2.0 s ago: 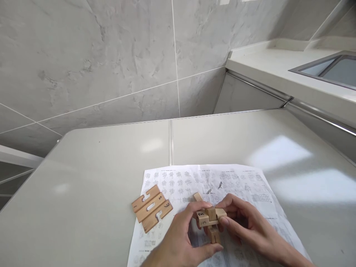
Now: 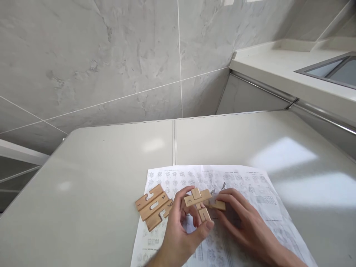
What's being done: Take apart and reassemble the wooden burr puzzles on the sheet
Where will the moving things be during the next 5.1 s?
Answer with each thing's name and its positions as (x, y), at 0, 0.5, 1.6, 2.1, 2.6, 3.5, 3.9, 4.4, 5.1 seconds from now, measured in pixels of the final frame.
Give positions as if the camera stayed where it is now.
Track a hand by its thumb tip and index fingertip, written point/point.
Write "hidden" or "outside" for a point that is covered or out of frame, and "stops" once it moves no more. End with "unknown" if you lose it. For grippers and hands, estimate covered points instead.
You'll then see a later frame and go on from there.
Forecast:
square-bar wooden burr puzzle: (199, 202) (203, 205) (210, 212) (214, 216) (213, 218) (215, 223) (217, 220) (238, 178) (255, 171)
notched square wooden bar: (217, 205) (218, 207) (219, 214) (220, 222) (221, 223) (219, 232) (222, 225) (243, 175) hidden
left hand: (211, 220)/(193, 190) (219, 228)/(200, 195) (228, 243)/(211, 199) (230, 250)/(215, 202) (233, 256)/(216, 203) (224, 255)/(219, 211) (230, 257)/(214, 201) (217, 234)/(210, 197) (216, 229)/(216, 207)
right hand: (219, 209)/(213, 203) (221, 212)/(214, 204) (229, 220)/(220, 211) (227, 223)/(215, 217) (228, 229)/(218, 219) (227, 221)/(230, 243) (228, 215)/(236, 242) (237, 184)/(241, 203) (257, 172)/(257, 182)

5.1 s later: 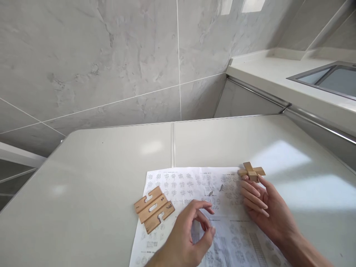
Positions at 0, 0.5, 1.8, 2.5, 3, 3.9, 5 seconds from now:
slotted wooden plank marked 1: (147, 199) (147, 199) (167, 192) (191, 187) stops
slotted wooden plank marked 2: (152, 208) (152, 208) (172, 200) (196, 197) (197, 196) (200, 203) (203, 201)
slotted wooden plank marked 3: (159, 217) (159, 217) (179, 208) (201, 208) (205, 216) (210, 234) (218, 210)
left hand: (214, 230)/(214, 209) (216, 239)/(224, 237) (161, 219)/(161, 193) (188, 191)/(186, 188) (191, 197)/(191, 192) (200, 206)/(198, 202) (201, 217)/(206, 193)
right hand: (253, 174)/(254, 184) (228, 191)/(235, 207) (232, 191)/(238, 207) (217, 216)/(207, 204) (214, 219)/(207, 210) (217, 231)/(217, 237) (220, 211)/(222, 231)

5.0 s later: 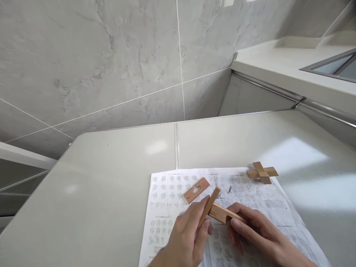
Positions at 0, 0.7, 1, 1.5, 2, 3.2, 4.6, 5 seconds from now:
slotted wooden plank marked 2: (209, 206) (209, 203) (209, 204) (211, 205) (215, 207) (216, 208) (223, 215) (221, 217)
left hand: (207, 223)/(212, 197) (208, 222)/(209, 195) (210, 223)/(209, 195) (210, 222)/(215, 195) (214, 226)/(218, 198) (216, 226)/(218, 194) (222, 232)/(228, 206) (221, 230)/(227, 206)
right hand: (228, 217)/(230, 239) (228, 210)/(228, 230) (228, 211)/(228, 230) (229, 213)/(231, 233) (229, 214)/(232, 236) (227, 216)/(222, 230) (228, 218)/(227, 238) (229, 223)/(228, 244)

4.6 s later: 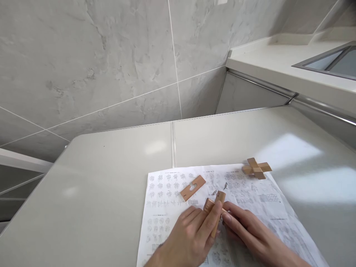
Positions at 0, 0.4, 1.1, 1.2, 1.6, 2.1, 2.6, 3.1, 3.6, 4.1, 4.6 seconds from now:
slotted wooden plank marked 1: (192, 188) (192, 188) (192, 188) (192, 188) (192, 188) (192, 188) (192, 188) (192, 188) (192, 188) (206, 198) (207, 203)
slotted wooden plank marked 2: (217, 211) (215, 214) (216, 219) (216, 219) (216, 219) (217, 216) (224, 230) (196, 204) (177, 187) (190, 199) (194, 206)
slotted wooden plank marked 3: (217, 210) (218, 211) (218, 217) (218, 218) (218, 219) (223, 218) (230, 233) (208, 211) (187, 188) (201, 206) (202, 214)
left hand: (216, 228)/(222, 203) (215, 226)/(220, 203) (214, 226)/(224, 210) (214, 226)/(223, 210) (212, 226)/(220, 208) (215, 235)/(213, 207) (213, 226)/(216, 219) (186, 197)/(192, 202) (168, 184)/(175, 183) (181, 191)/(190, 194) (187, 193)/(191, 207)
right hand: (221, 214)/(221, 234) (223, 219)/(222, 239) (216, 227)/(225, 245) (216, 228)/(226, 247) (216, 228)/(221, 246) (221, 219)/(220, 239) (225, 220)/(230, 244) (229, 215)/(239, 240) (222, 218)/(228, 231) (224, 209)/(224, 214) (217, 214)/(204, 194)

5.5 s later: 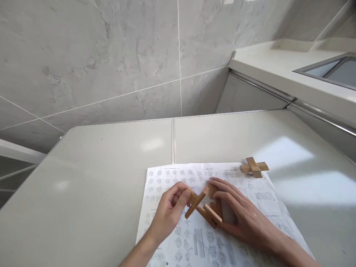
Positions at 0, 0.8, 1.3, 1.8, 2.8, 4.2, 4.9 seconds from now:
slotted wooden plank marked 1: (215, 200) (227, 206) (223, 207) (216, 215) (211, 221) (221, 183) (237, 166)
slotted wooden plank marked 2: (197, 202) (208, 210) (209, 209) (216, 212) (219, 216) (220, 181) (235, 162)
slotted wooden plank marked 3: (205, 210) (206, 207) (205, 206) (205, 208) (206, 211) (219, 185) (237, 166)
left hand: (191, 188)/(193, 204) (202, 203)/(204, 209) (202, 202)/(203, 209) (207, 208)/(207, 213) (207, 211)/(205, 213) (191, 193)/(194, 189) (193, 193)/(196, 197)
right hand: (216, 215)/(212, 203) (236, 232)/(223, 197) (229, 233)/(219, 197) (221, 247)/(215, 201) (209, 242)/(213, 207) (231, 188)/(234, 207) (241, 174)/(243, 187)

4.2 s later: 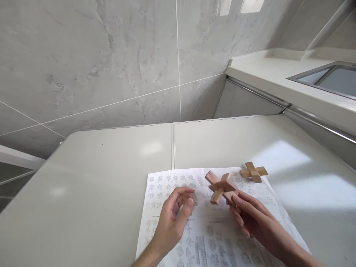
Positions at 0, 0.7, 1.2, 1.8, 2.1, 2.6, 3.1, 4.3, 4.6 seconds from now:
slotted wooden plank marked 1: (221, 188) (237, 171) stops
slotted wooden plank marked 2: (221, 186) (235, 167) (234, 166) stops
slotted wooden plank marked 3: (220, 191) (237, 171) stops
left hand: (192, 198)/(195, 194) (194, 199)/(197, 203) stops
right hand: (232, 194)/(236, 213) (241, 179)/(244, 192) (244, 177)/(241, 186) (238, 186)/(244, 199) (237, 186)/(241, 198) (237, 187)/(240, 196) (236, 189)/(239, 196) (254, 178)/(268, 205) (272, 172)/(280, 195)

